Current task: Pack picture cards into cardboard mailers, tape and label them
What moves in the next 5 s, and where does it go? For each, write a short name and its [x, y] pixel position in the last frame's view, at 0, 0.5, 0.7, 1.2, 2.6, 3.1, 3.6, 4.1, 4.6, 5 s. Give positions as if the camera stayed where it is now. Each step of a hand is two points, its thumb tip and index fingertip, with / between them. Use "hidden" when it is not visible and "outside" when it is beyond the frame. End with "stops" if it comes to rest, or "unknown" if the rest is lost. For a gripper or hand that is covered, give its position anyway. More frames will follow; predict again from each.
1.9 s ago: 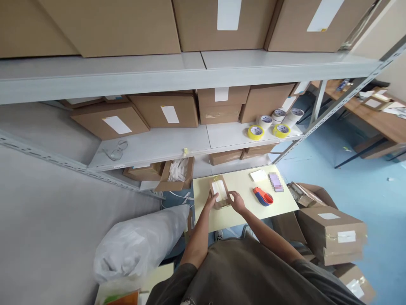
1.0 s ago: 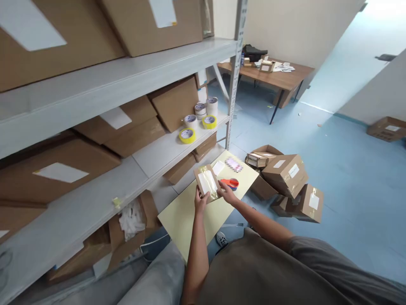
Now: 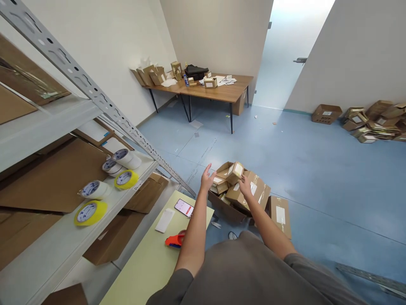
small taped cardboard mailer with white label: [235, 173] [226, 170] stops
orange and blue tape dispenser: [175, 241] [175, 241] [175, 241] [175, 241] hidden outside outside outside outside outside
left hand: [215, 171]/[212, 162] [199, 183]/[195, 176] [181, 198]/[178, 190] [118, 282]/[118, 271] [167, 291]/[166, 284] outside outside outside outside outside
right hand: [238, 179]/[240, 173] [222, 180]/[223, 172] [205, 190]/[206, 181] [137, 258]/[136, 246] unknown

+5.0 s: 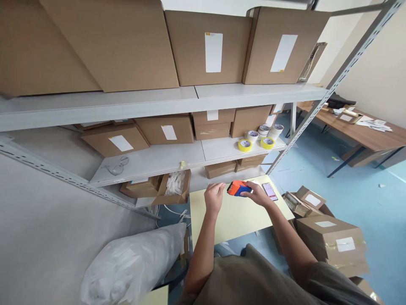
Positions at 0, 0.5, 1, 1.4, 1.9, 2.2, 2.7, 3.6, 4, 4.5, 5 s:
orange and blue tape dispenser: [239, 188] [236, 157] [222, 152] [226, 151] stops
orange picture card pack: hidden hidden hidden outside outside outside outside outside outside outside [232, 206]
left hand: [224, 185]/[226, 184] [223, 179]/[213, 171] [225, 183]/[218, 176] [226, 191]/[224, 185] [207, 246]/[199, 235] outside outside outside outside outside [227, 218]/[222, 208]
right hand: [241, 192]/[240, 188] [240, 161]/[237, 156] [226, 155]/[223, 148] [240, 174]/[236, 168] [220, 211]/[213, 206] [192, 259]/[184, 250] outside outside outside outside/[162, 297] [244, 212]/[238, 202]

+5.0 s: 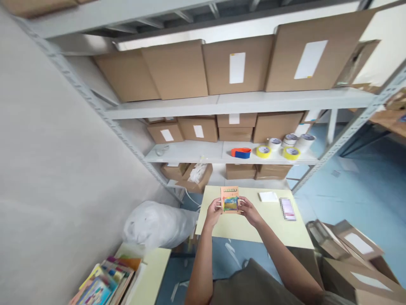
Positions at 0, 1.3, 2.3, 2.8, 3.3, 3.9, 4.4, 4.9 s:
orange picture card pack: [230, 200] [235, 186] [228, 201] [224, 198] [211, 192] stops
left hand: [223, 209]/[222, 200] [235, 193]/[237, 184] [226, 204]/[221, 202] [221, 206]/[219, 201] [210, 198]/[209, 191] [231, 182]/[231, 174] [226, 181]/[225, 174] [217, 187]/[217, 181]
right hand: [238, 207]/[237, 199] [233, 196]/[233, 186] unknown

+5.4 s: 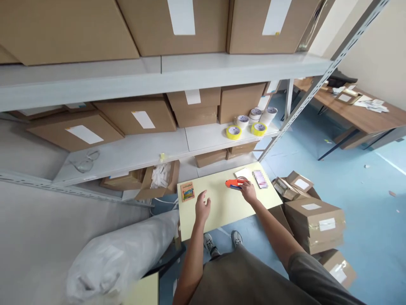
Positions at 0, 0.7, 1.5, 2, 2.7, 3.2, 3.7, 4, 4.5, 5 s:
orange and blue tape dispenser: [235, 184] [249, 194] [253, 196] stops
white foam wrapping sheet: hidden hidden hidden hidden hidden [103, 300] [67, 282] [85, 263] [133, 240] [206, 209]
left hand: [208, 199]/[206, 191] [226, 207]/[225, 199] [173, 280]/[166, 274] [120, 299]/[113, 294] [113, 279]/[111, 275] outside/[107, 304] [93, 287]/[66, 289] [92, 276]/[75, 272] [81, 277]/[83, 270] [171, 218]/[174, 214]
right hand: [240, 189]/[237, 188] [254, 192]/[252, 187] [199, 228]/[192, 221] [144, 261]/[136, 252] [122, 271]/[119, 264] [100, 295]/[100, 292] [61, 294]/[63, 283] [74, 271]/[81, 253] [164, 210]/[164, 201] [231, 198]/[232, 192]

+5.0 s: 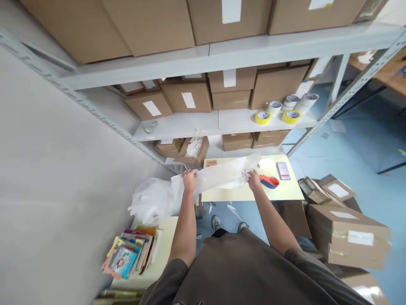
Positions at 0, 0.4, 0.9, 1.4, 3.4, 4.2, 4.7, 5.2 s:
orange picture card pack: [211, 164] [211, 164] [211, 164] [211, 164] [215, 184] [215, 182] [225, 181] [224, 180]
white foam wrapping sheet: [223, 175] [230, 178] [235, 183] [240, 184] hidden [239, 182] stops
left hand: [196, 173]/[199, 172] [212, 173]/[213, 167] [220, 192]/[220, 186] [223, 198]/[222, 190] unknown
right hand: [247, 171]/[249, 168] [247, 181]/[252, 181] [255, 190]/[257, 192] [266, 194]/[275, 193] [220, 188]/[222, 187] [217, 193]/[215, 186] [233, 191]/[231, 186] [227, 190]/[225, 185]

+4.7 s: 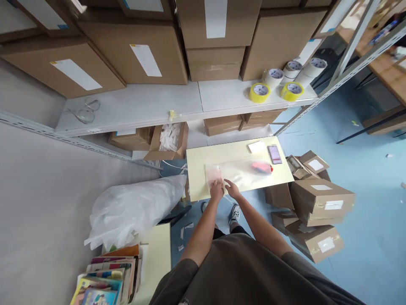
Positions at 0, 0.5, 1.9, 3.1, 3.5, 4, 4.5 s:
orange picture card pack: [215, 175] [215, 174] [207, 176] [225, 178] [224, 179] [197, 161] [195, 160]
white foam wrapping sheet: [236, 174] [234, 174] [225, 176] [225, 180] [225, 180] [197, 163] [195, 162]
left hand: [222, 188]/[223, 183] [211, 183]/[212, 184] [207, 187]/[206, 187] [225, 183]/[225, 183] [221, 185]/[221, 183] unknown
right hand: [226, 185]/[223, 180] [219, 184]/[215, 179] [212, 184]/[210, 180] [232, 177]/[229, 177] [232, 180]/[230, 179] [201, 164]/[199, 164] [202, 166]/[202, 162]

